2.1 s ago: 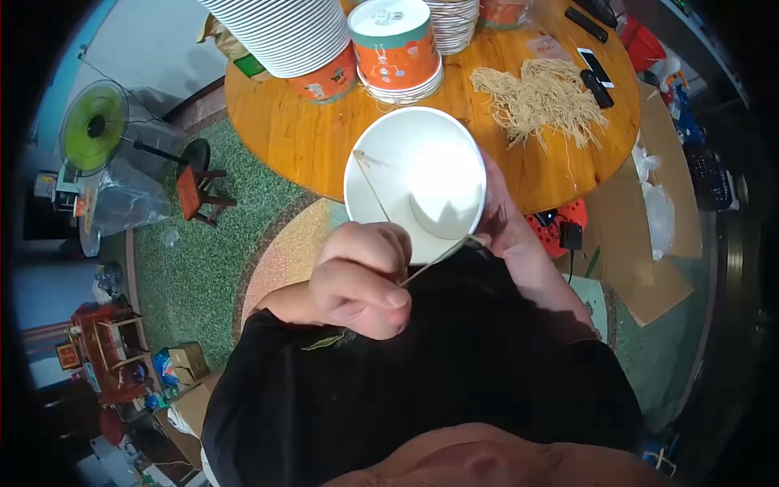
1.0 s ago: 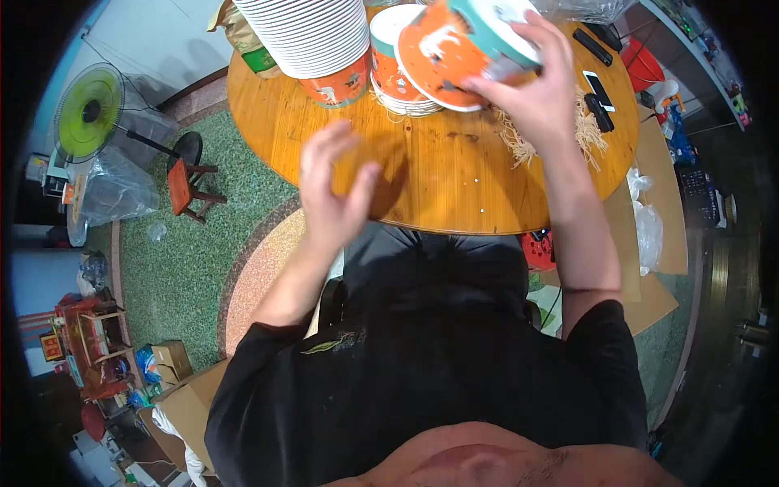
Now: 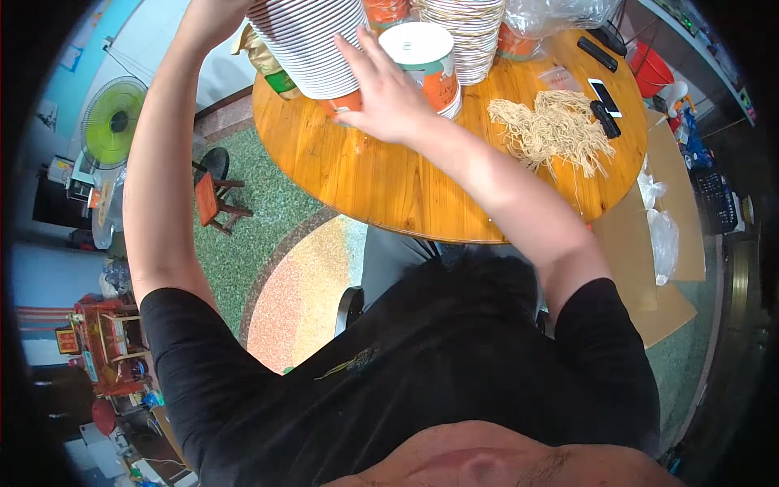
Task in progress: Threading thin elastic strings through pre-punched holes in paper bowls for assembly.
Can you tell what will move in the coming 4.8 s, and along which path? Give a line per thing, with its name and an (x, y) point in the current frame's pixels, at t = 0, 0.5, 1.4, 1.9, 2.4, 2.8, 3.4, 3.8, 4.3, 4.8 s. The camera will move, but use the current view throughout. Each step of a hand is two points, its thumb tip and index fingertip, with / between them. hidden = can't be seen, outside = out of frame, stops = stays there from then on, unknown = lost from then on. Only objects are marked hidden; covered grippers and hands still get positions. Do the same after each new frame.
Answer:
orange printed paper bowl: hidden (225, 14) (440, 144) (438, 146) (438, 146) (438, 146) (438, 146) (438, 146) (436, 155) (434, 193)
thin beige string: hidden hidden hidden (480, 209) (492, 236) (480, 251) (471, 252) (451, 263) (494, 194) (470, 204)
left hand: outside (158, 37)/(143, 15) (418, 191)/(433, 175) (474, 231)/(468, 179) (467, 247)/(466, 243) (474, 259)/(480, 239) (451, 251)/(447, 251) (450, 261)/(444, 261) (418, 183)/(423, 168) (422, 198)/(421, 174)
right hand: (336, 113)/(341, 40) (399, 136)/(410, 103) (532, 131)/(534, 133) (496, 214)/(496, 213) (513, 232)/(516, 232) (492, 250)/(495, 246) (472, 257)/(474, 248) (458, 265)/(466, 264) (499, 200)/(496, 200) (479, 208)/(476, 207)

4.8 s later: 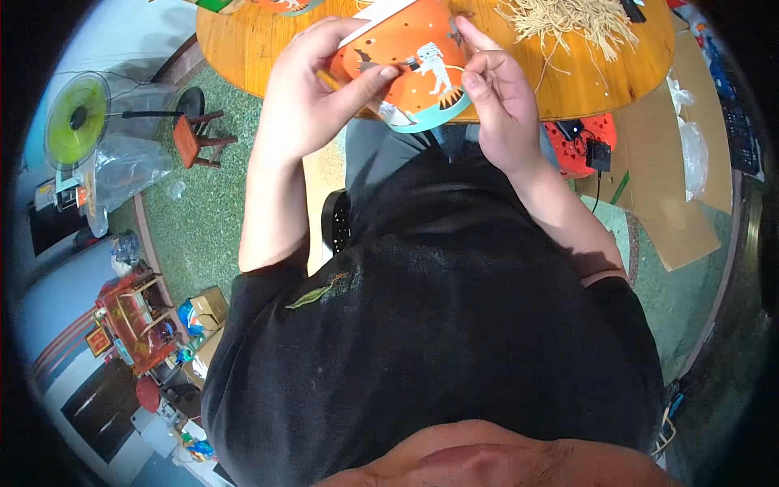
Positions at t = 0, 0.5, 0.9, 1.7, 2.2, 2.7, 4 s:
orange printed paper bowl: (405, 61) (412, 66) (408, 55) (411, 63) (420, 67) (412, 72) (393, 74)
thin beige string: (455, 68) (463, 70) (460, 70) (457, 73) (462, 82) (455, 85) (433, 89)
left hand: (382, 67)/(375, 36) (395, 83)/(383, 53) (436, 90)/(429, 51) (452, 92)/(444, 58) (459, 88)/(463, 70) (455, 78)/(465, 75) (436, 89)/(427, 57)
right hand: (469, 73)/(464, 72) (475, 77)/(472, 74) (472, 85)/(473, 79) (469, 86)/(468, 79) (475, 85)/(486, 85) (467, 93)/(468, 86) (438, 111)/(440, 112)

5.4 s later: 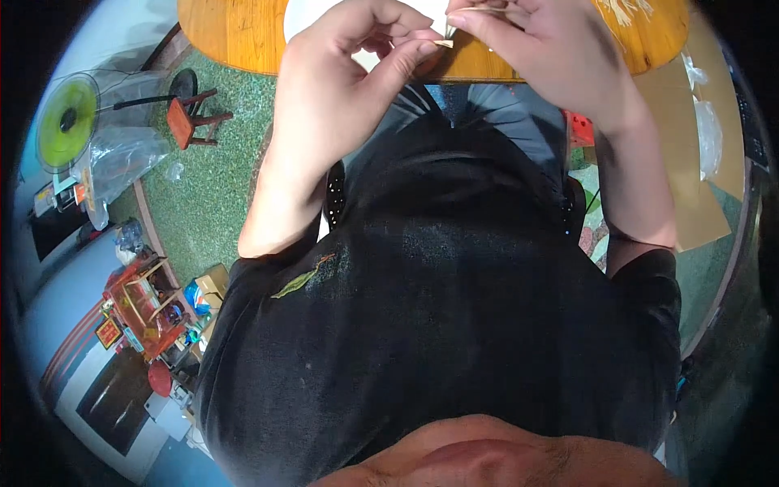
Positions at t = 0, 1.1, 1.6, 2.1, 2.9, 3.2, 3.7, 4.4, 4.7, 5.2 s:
thin beige string: (450, 27) (442, 28) (439, 31) (438, 45) (436, 56) (423, 38) (419, 35) (399, 42) (388, 53) (408, 52)
left hand: (424, 49)/(420, 25) (429, 29)/outside (433, 30)/(424, 5) (440, 49)/(413, 23) (416, 42)/(411, 36) (416, 42)/(409, 38) (402, 45)/(400, 34) (384, 31)/(384, 29) (366, 28)/(369, 26) (380, 71)/(386, 61)
right hand: (471, 11)/(473, 7) (449, 55)/(468, 35) (457, 40)/(468, 35) (454, 35)/(444, 43) (447, 45)/(439, 36) (444, 39)/(441, 12) (452, 18)/(465, 12) (437, 35)/(446, 29) (429, 50)/(438, 44) (455, 28)/(462, 28)

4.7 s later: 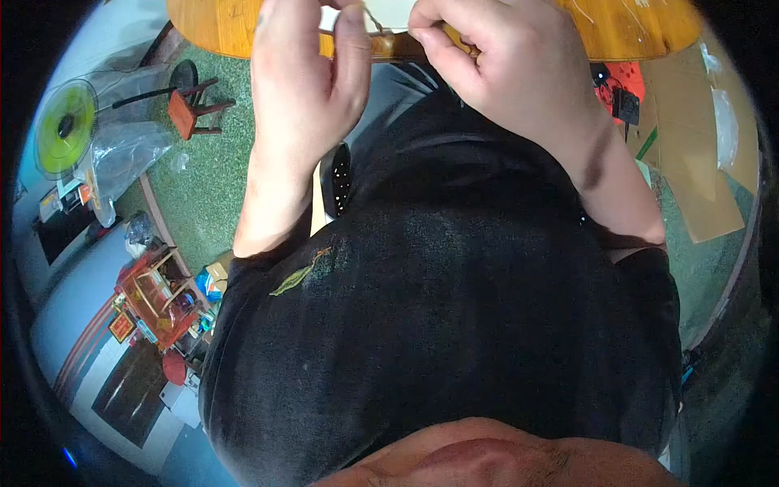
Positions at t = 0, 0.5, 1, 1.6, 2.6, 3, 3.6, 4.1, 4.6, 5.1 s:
thin beige string: (383, 29) (408, 27) (403, 15) (428, 8) (420, 6) outside outside outside outside outside
left hand: (356, 3)/(359, 0) (376, 50)/(382, 38) (377, 40)/(374, 12) outside outside outside outside outside outside outside
right hand: (431, 24)/(442, 16) outside outside (417, 45)/(429, 39) (431, 22)/(434, 18) (432, 20)/(429, 8) (430, 16)/(426, 10) outside outside outside

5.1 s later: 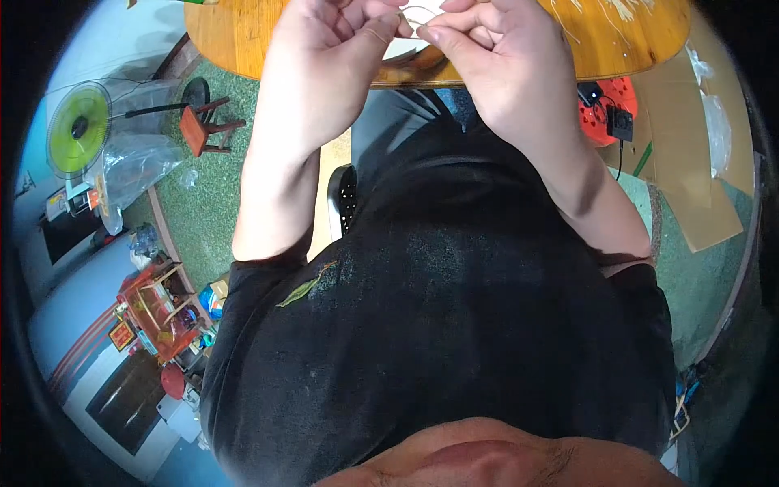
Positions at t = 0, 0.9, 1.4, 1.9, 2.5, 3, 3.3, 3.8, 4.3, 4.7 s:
orange printed paper bowl: (396, 27) (396, 27) (396, 27) (396, 27) (396, 27) (396, 27) (396, 27) (404, 10) (405, 3) outside
thin beige string: (415, 19) (424, 24) (428, 21) (430, 30) (447, 20) (461, 44) (467, 66) (463, 83) (439, 103) (431, 92)
left hand: (412, 19)/outside (421, 35)/outside (421, 30)/outside (419, 24)/(412, 4) (428, 24)/outside (424, 19)/(424, 1) (430, 29)/(427, 18) (445, 66)/(449, 51) (434, 69)/(429, 63) (321, 57)/(321, 52)
right hand: (442, 29)/(452, 10) (446, 24)/(462, 12) (438, 14)/(452, 4) (446, 22)/(464, 1) (456, 33)/(479, 17) (499, 52)/(535, 14) (518, 83)/(531, 39) (510, 87)/(494, 45) (443, 135)/(451, 114) (528, 146)/(529, 139)

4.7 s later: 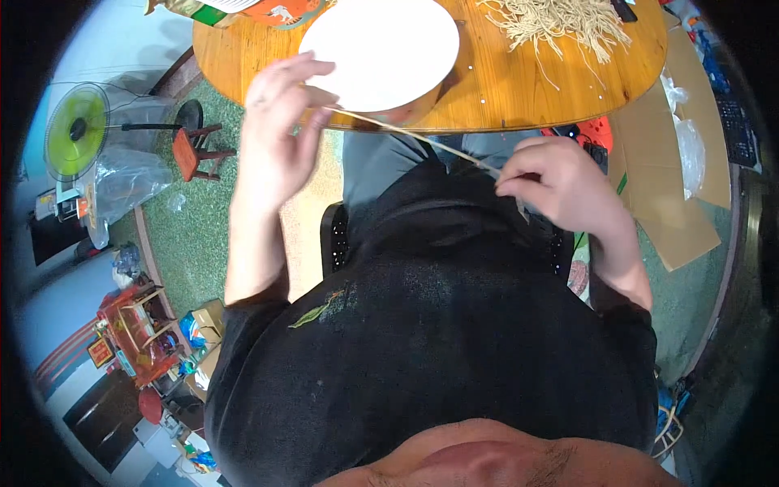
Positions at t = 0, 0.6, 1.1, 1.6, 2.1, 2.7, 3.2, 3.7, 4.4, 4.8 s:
orange printed paper bowl: (381, 54) (355, 61) (323, 60) (330, 58) (338, 73) (359, 78) (371, 82) (363, 81) stops
thin beige string: (420, 139) (497, 43) (404, 92) (377, 85) (377, 105) (405, 85) (426, 86) (429, 84) (446, 90) (445, 96)
left hand: (328, 106)/(329, 102) (385, 127)/(359, 100) (318, 115)/(325, 95) (353, 97)/(356, 77) (359, 111)/(353, 75) (361, 96)/(356, 83) (368, 100)/(367, 84) (402, 93)/(382, 85) (406, 88)/(387, 64) (449, 127)/(437, 102)
right hand: (508, 191)/(509, 184) (588, 66)/(552, 69) (566, 68)/(549, 70) (387, 106)/(399, 99) (397, 115)/(410, 114) (397, 116)/(398, 116) (414, 105)/(422, 102) (421, 100)/(429, 105) (471, 70)/(453, 70) (473, 75)/(462, 81)

